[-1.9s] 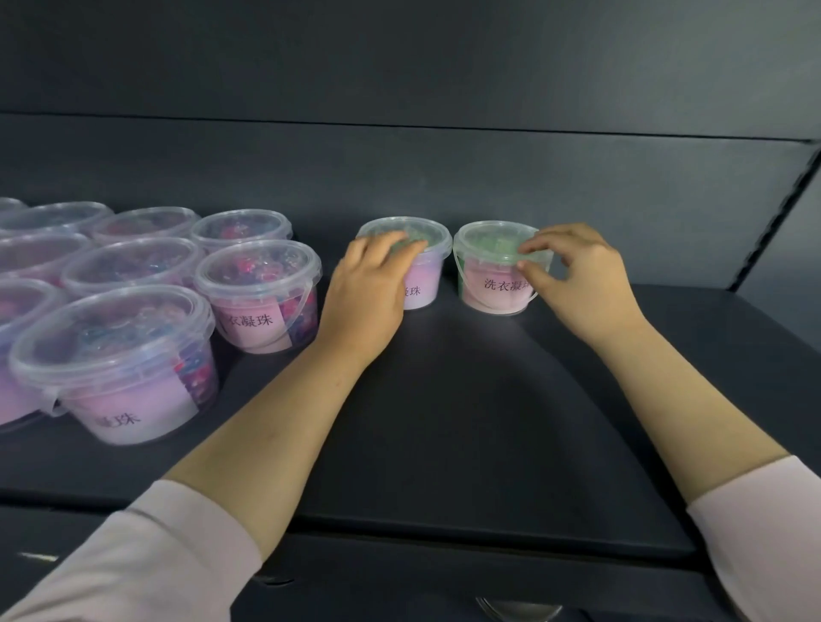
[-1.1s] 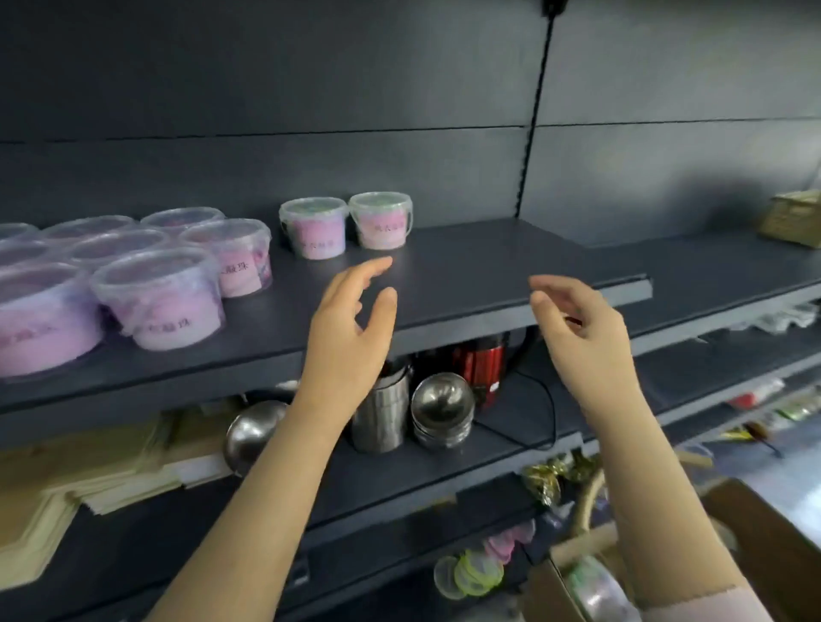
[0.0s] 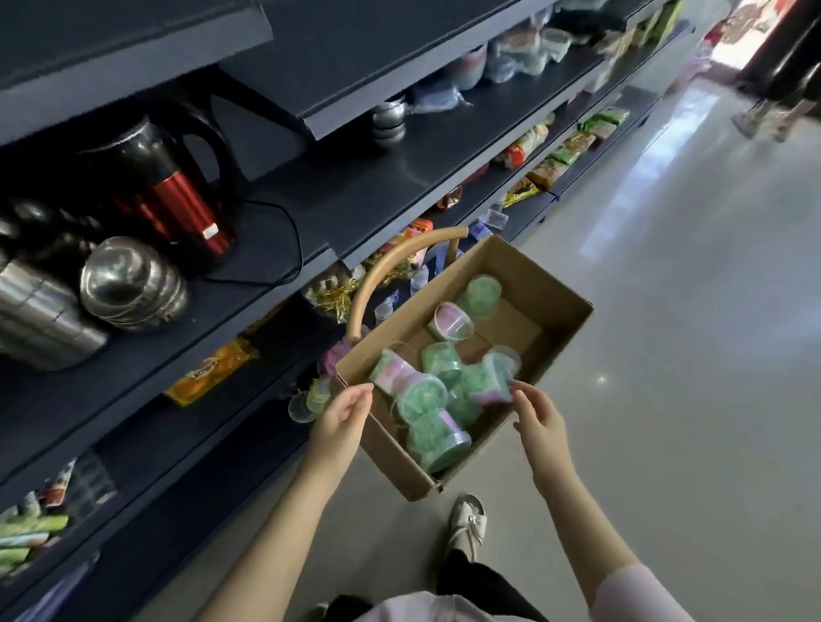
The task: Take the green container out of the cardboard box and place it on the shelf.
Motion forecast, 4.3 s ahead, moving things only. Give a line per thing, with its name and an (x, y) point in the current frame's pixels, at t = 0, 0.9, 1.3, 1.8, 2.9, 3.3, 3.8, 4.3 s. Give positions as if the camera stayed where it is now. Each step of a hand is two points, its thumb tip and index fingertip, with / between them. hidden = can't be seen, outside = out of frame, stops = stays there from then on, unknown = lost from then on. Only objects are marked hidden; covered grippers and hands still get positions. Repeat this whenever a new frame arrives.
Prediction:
green pod tub with pink label: (421, 398) (418, 394) (410, 400) (408, 370) outside outside outside outside
green pod tub with pink label: (488, 381) (475, 370) (472, 370) (472, 359) outside outside outside outside
left hand: (368, 394)/(379, 386) (419, 391)/(409, 375) (417, 394)/(393, 380) (410, 361)/(387, 375) outside outside outside outside
right hand: (515, 392)/(499, 388) (482, 368)/(481, 366) (467, 367)/(495, 365) (482, 359)/(489, 357) outside outside outside outside

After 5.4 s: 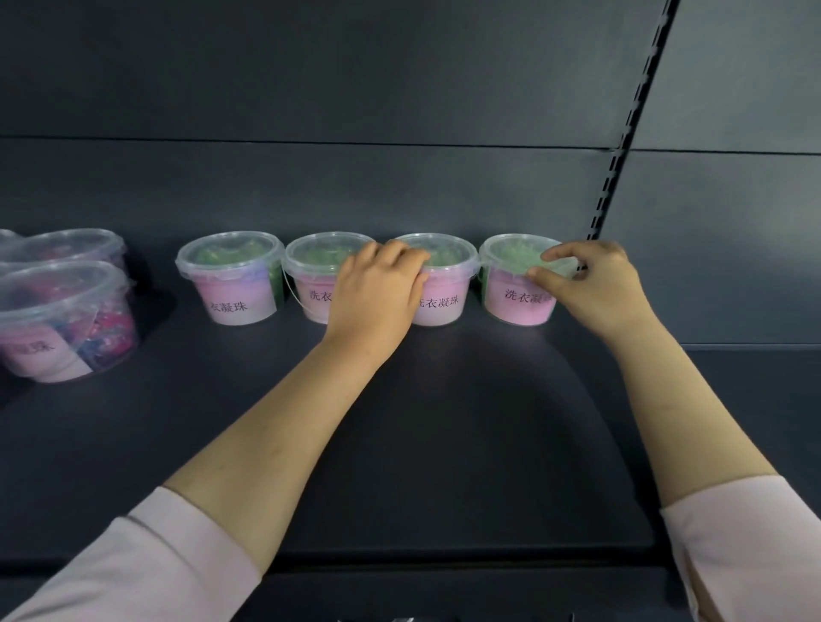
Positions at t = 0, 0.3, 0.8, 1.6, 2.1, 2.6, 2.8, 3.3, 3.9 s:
left hand: (416, 270)/(416, 260) (413, 269)/(418, 265) (393, 327)/(404, 283) outside outside outside outside outside outside
right hand: (530, 271)/(542, 256) (534, 275)/(537, 261) (595, 328)/(578, 314) unknown

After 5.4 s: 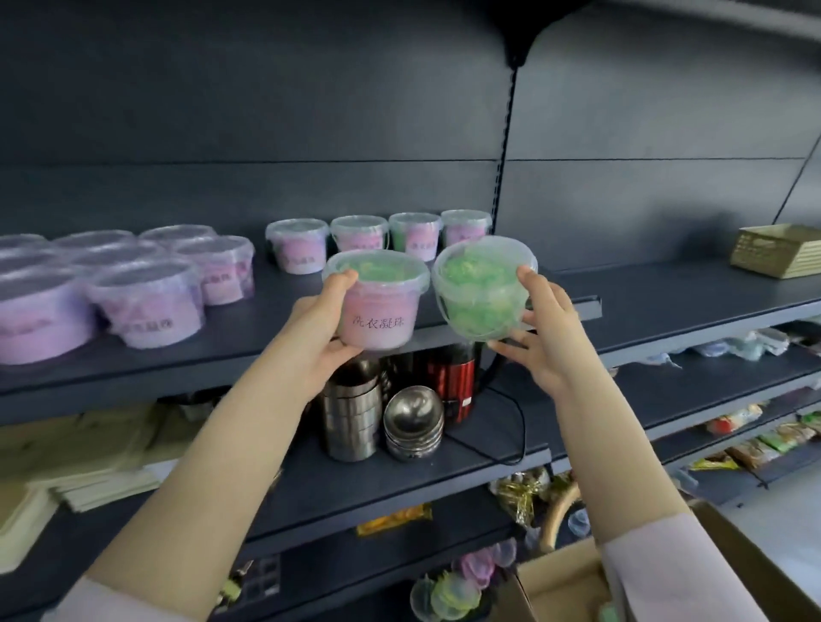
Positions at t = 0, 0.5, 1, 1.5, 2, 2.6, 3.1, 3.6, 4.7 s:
green pod tub with pink label: (377, 299) (350, 282) (351, 268) (352, 265) (350, 260) (347, 252) (345, 253) (337, 245) (337, 245)
green pod tub with pink label: (482, 287) (432, 272) (423, 266) (419, 262) (405, 255) (406, 250) (405, 250) (402, 243) (402, 243)
left hand: (356, 272)/(354, 289) (332, 252)/(321, 282) (320, 257)/(324, 251) (327, 257)/(330, 252) (336, 251)/(333, 248) (341, 251)/(333, 239) (336, 254)/(334, 240) (333, 259)/(335, 238) (624, 515)/(637, 518)
right hand: (519, 269)/(516, 278) (459, 238)/(449, 258) (439, 232)/(445, 237) (438, 226)/(435, 230) (433, 238)/(416, 239) (415, 244)/(416, 235) (415, 250)/(416, 240) (445, 251)/(441, 237) outside/(781, 611)

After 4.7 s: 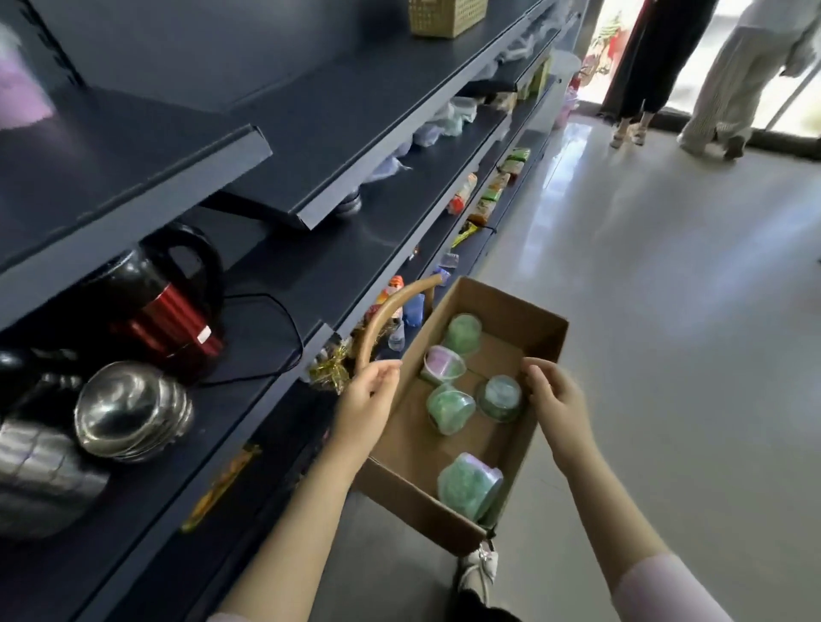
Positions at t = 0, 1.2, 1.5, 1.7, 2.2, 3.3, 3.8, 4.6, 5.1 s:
green pod tub with pink label: (450, 409) (456, 405) (440, 417) (433, 410) (383, 356) hidden outside outside outside
green pod tub with pink label: (500, 396) (495, 389) (494, 391) (488, 381) (459, 313) outside outside outside outside
left hand: (395, 369)/(407, 362) (464, 409)/(437, 391) (447, 404)/(425, 409) (433, 394)/(418, 411) (348, 364)/(354, 364) unknown
right hand: (530, 366)/(520, 359) (485, 388)/(505, 376) (485, 392)/(508, 375) (484, 375)/(505, 368) (488, 306)/(486, 303) outside outside outside outside

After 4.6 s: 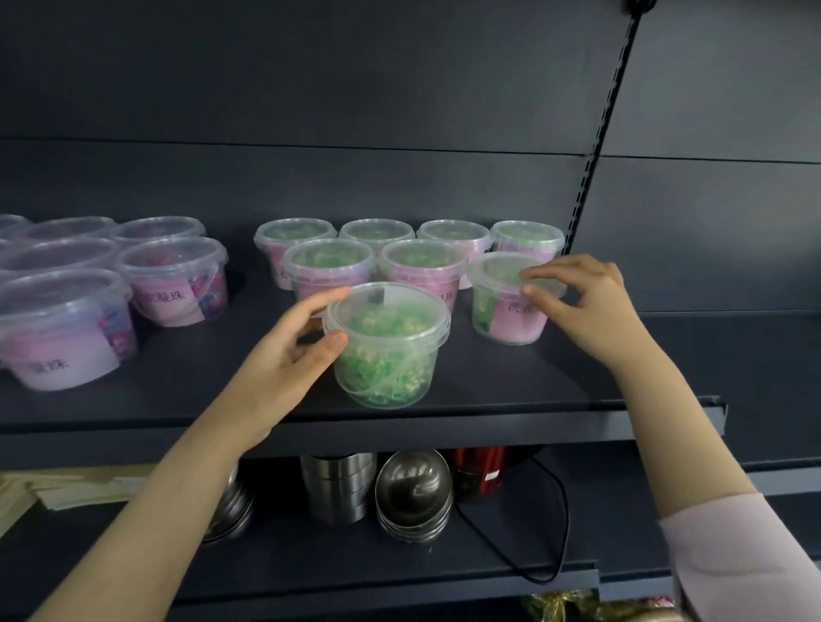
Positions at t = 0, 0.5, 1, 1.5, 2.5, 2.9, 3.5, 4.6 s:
green pod tub with pink label: (386, 344) (388, 344) (419, 341) (611, 319) (594, 281) (598, 282) (528, 351) hidden
green pod tub with pink label: (512, 296) (506, 284) (516, 268) (528, 280) (513, 282) (510, 280) (510, 280) hidden
left hand: (346, 333)/(352, 293) (353, 340)/(348, 287) (390, 344)/(361, 306) (523, 295)/(526, 263) (500, 281)/(512, 263) (501, 282)/(509, 251) (317, 471)/(345, 425) outside
right hand: (524, 294)/(518, 280) (515, 273)/(510, 258) (477, 342)/(455, 310) (609, 326)/(616, 299) (590, 274)/(588, 258) (607, 276)/(603, 262) outside/(681, 563) outside

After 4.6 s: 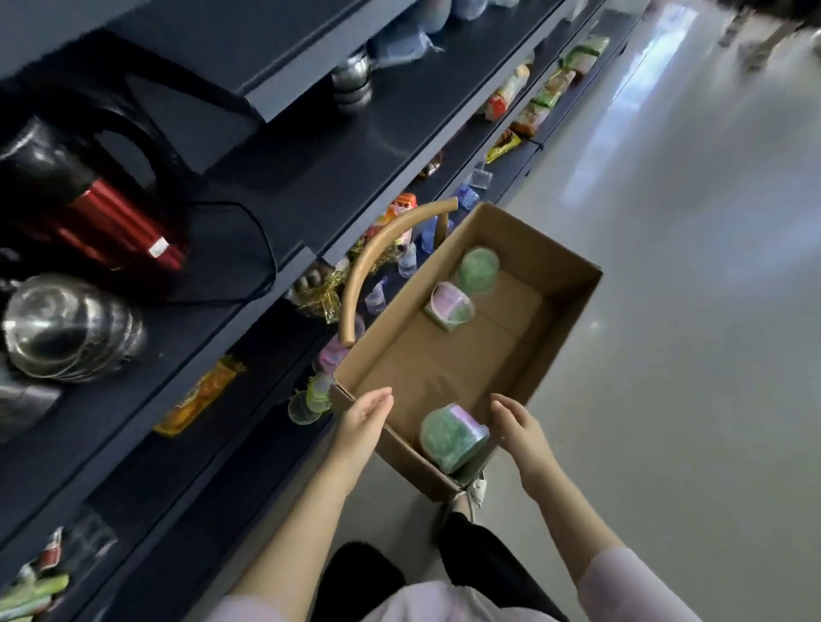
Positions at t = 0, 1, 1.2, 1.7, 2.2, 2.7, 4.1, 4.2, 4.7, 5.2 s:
green pod tub with pink label: (453, 437) (422, 424) (417, 410) (394, 393) (403, 370) (383, 324) hidden hidden hidden hidden
green pod tub with pink label: hidden hidden (441, 413) (436, 422) (453, 385) (494, 273) hidden outside outside outside
left hand: (389, 398)/(395, 389) (437, 384)/(421, 391) (428, 378)/(412, 379) (409, 371)/(388, 366) (403, 362)/(389, 350) (370, 335)/(371, 341) unknown
right hand: (494, 402)/(488, 395) (482, 400)/(465, 397) (475, 397)/(471, 395) (440, 412)/(464, 410) (469, 388)/(470, 395) (520, 267)/(523, 269) unknown

